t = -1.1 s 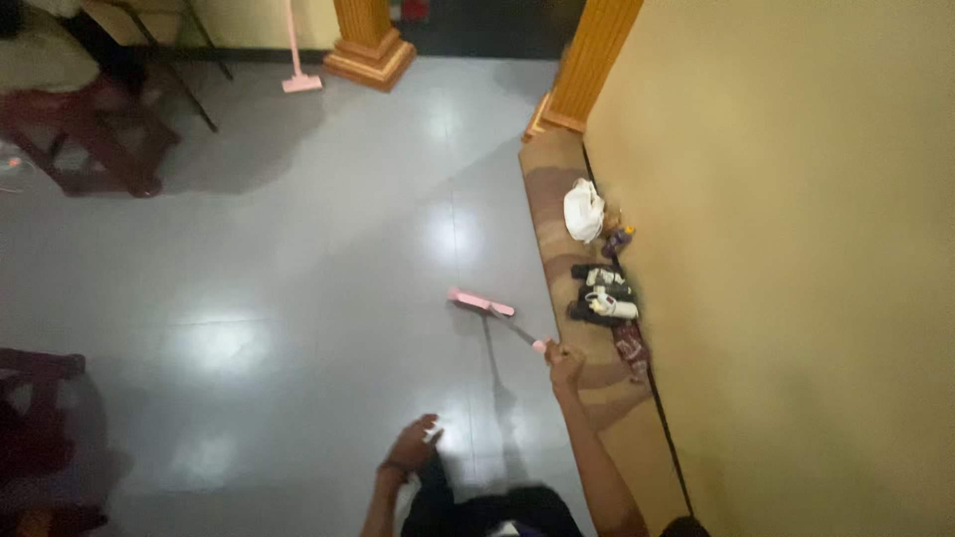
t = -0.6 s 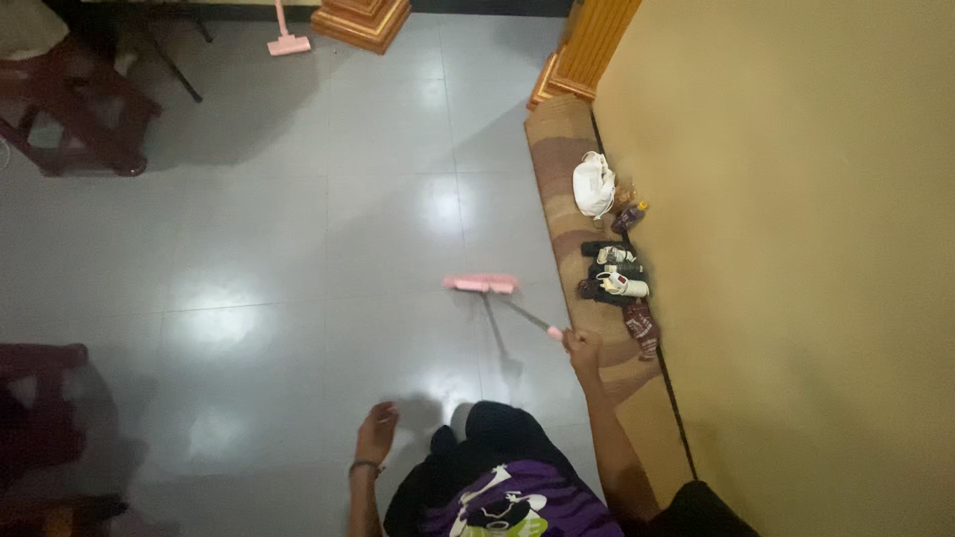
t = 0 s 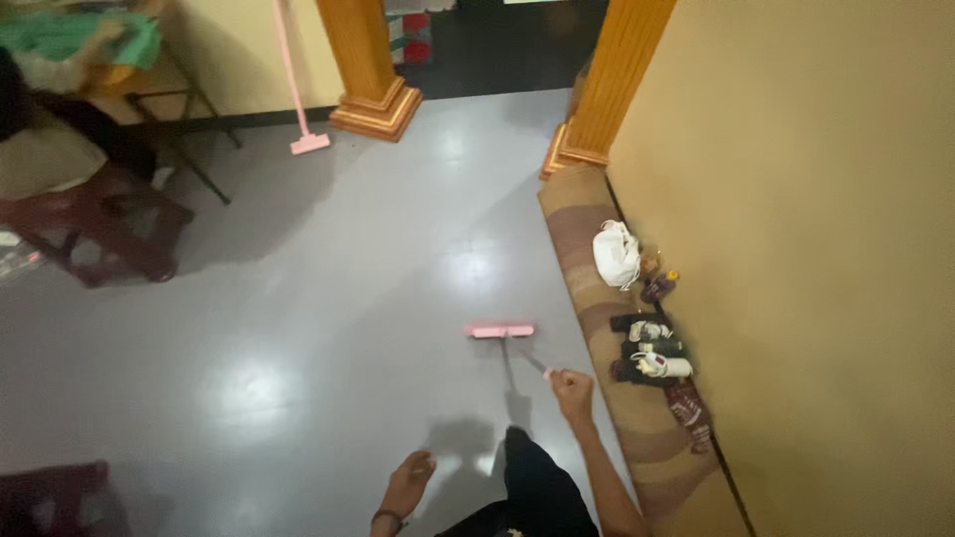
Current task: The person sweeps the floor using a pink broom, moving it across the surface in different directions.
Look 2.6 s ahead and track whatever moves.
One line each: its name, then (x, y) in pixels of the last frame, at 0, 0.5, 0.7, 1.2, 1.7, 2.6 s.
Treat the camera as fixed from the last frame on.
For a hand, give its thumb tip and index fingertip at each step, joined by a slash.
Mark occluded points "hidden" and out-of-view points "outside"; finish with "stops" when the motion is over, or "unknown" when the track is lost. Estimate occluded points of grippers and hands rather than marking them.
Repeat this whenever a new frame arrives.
pink broom: (512, 342) (527, 228) (529, 196) (511, 142) (503, 86) (523, 29)
left hand: (435, 458)/(430, 449) (536, 279)/(525, 260) (543, 258)/(545, 241) (550, 241)/(548, 238) (453, 133)/(450, 131) (510, 70)/(509, 72)
right hand: (551, 367)/(568, 389) (531, 250)/(542, 259) (538, 226)/(548, 243) (520, 181)/(529, 187) (524, 105)/(532, 114) (528, 41)/(537, 49)

